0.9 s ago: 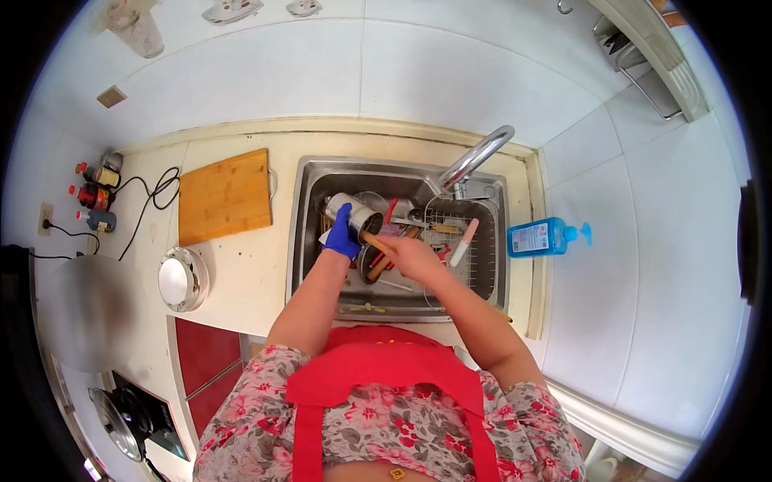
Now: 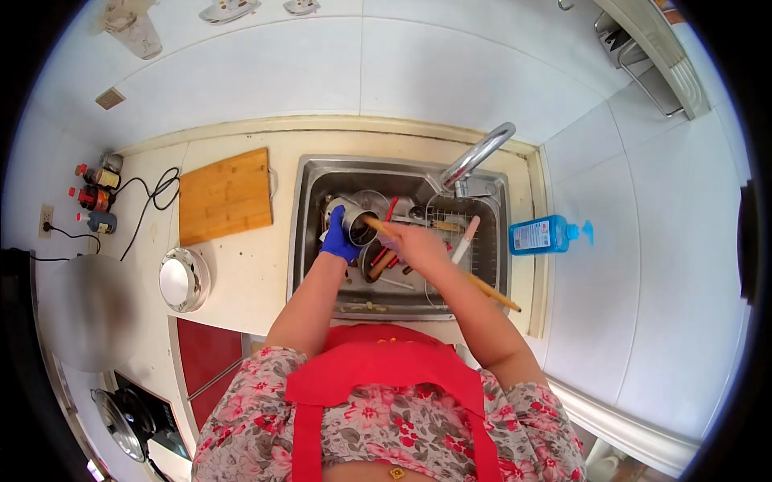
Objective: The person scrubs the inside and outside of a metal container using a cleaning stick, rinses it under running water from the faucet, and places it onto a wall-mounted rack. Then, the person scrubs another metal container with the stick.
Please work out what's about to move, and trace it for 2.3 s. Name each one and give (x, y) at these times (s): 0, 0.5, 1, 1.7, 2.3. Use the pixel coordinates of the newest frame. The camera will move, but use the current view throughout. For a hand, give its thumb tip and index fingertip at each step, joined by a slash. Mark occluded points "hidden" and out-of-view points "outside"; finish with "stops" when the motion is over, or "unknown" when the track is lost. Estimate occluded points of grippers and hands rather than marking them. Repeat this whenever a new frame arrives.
long wooden stick: (442, 264) (454, 270) (468, 265) (459, 250) (473, 257)
gray steel wool scrubber: hidden (357, 217) (407, 208) (407, 208) (405, 201)
left hand: (339, 207)/(360, 209) (323, 199)/(345, 199) (337, 202)/(358, 197) (346, 205)/(366, 208) (362, 205)/(364, 207)
right hand: (396, 240)/(385, 227) (418, 254)/(407, 242) (456, 255)/(456, 240) (458, 249)/(460, 236) (394, 230)/(393, 219)

